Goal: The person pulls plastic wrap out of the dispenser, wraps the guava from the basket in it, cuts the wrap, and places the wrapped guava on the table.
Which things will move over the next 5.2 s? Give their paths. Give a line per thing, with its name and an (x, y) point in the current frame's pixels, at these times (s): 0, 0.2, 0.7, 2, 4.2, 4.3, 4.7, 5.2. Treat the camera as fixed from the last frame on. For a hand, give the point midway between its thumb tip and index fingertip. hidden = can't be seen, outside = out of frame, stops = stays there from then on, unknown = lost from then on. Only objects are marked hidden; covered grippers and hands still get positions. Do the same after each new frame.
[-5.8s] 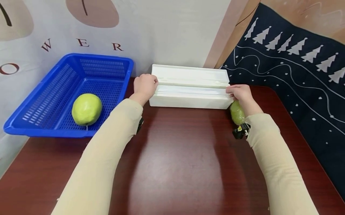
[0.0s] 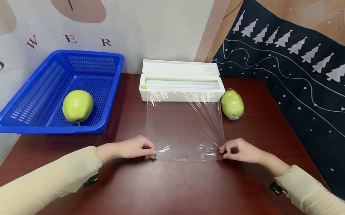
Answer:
green guava: (78, 106) (78, 106) (78, 106) (78, 106) (92, 101) (92, 100) (93, 99) (91, 74)
right hand: (223, 159) (222, 162) (220, 165) (208, 143) stops

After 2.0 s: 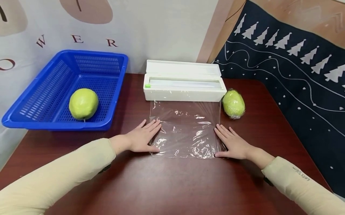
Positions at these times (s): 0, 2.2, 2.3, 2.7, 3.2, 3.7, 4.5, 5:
green guava: (84, 104) (98, 99) (99, 99) (99, 97) (99, 72) (154, 79) (191, 113) (189, 120)

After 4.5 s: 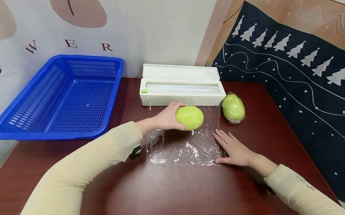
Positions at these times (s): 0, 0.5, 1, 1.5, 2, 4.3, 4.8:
green guava: (189, 118) (187, 125) (186, 124) (186, 124) (186, 124) hidden (182, 114)
clear plastic wrap sheet: (184, 135) (184, 135) (184, 135) (183, 138) (183, 138) (183, 116) (180, 114)
left hand: (182, 118) (180, 124) (164, 133) (145, 168) (143, 164) (146, 107) (146, 101)
right hand: (210, 148) (210, 147) (217, 141) (219, 165) (220, 160) unknown

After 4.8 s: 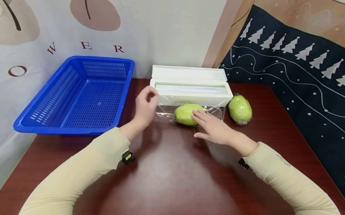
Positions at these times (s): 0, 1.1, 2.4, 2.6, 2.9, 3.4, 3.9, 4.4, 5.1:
left hand: (157, 100) (179, 114) (177, 110) (177, 110) (176, 108) (176, 106) stops
right hand: (188, 126) (191, 115) (191, 110) (191, 110) (191, 108) stops

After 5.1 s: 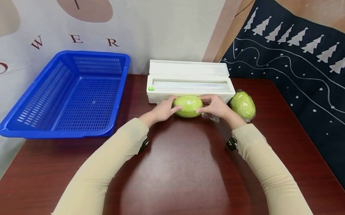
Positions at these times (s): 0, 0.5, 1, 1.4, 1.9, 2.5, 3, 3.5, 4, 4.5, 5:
green guava: (188, 106) (189, 106) (188, 108) (189, 108) (189, 108) (189, 110) (190, 112) (191, 115) stops
clear plastic wrap sheet: (189, 105) (191, 106) (189, 108) (190, 109) (191, 110) (189, 112) (190, 114) (191, 117) stops
left hand: (175, 102) (176, 103) (178, 103) (176, 103) (175, 105) (161, 101) (162, 102) (168, 106) (176, 115) (179, 113) (178, 110)
right hand: (191, 105) (192, 102) (189, 106) (192, 104) (192, 104) (193, 104) (193, 107) (196, 110) (196, 111) stops

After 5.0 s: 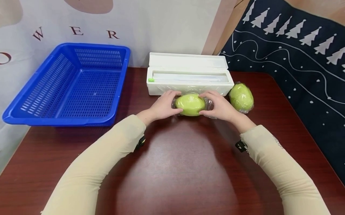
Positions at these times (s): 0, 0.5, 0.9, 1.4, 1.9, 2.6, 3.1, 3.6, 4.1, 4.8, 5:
clear plastic wrap sheet: (190, 103) (191, 104) (191, 104) (190, 104) (189, 105) (183, 104) stops
left hand: (178, 102) (180, 106) (179, 105) (178, 104) (154, 81) (150, 76) unknown
right hand: (195, 105) (195, 106) (196, 106) (198, 105) (200, 106) (199, 98) (173, 76) (154, 75) (149, 79) (150, 82) (151, 83)

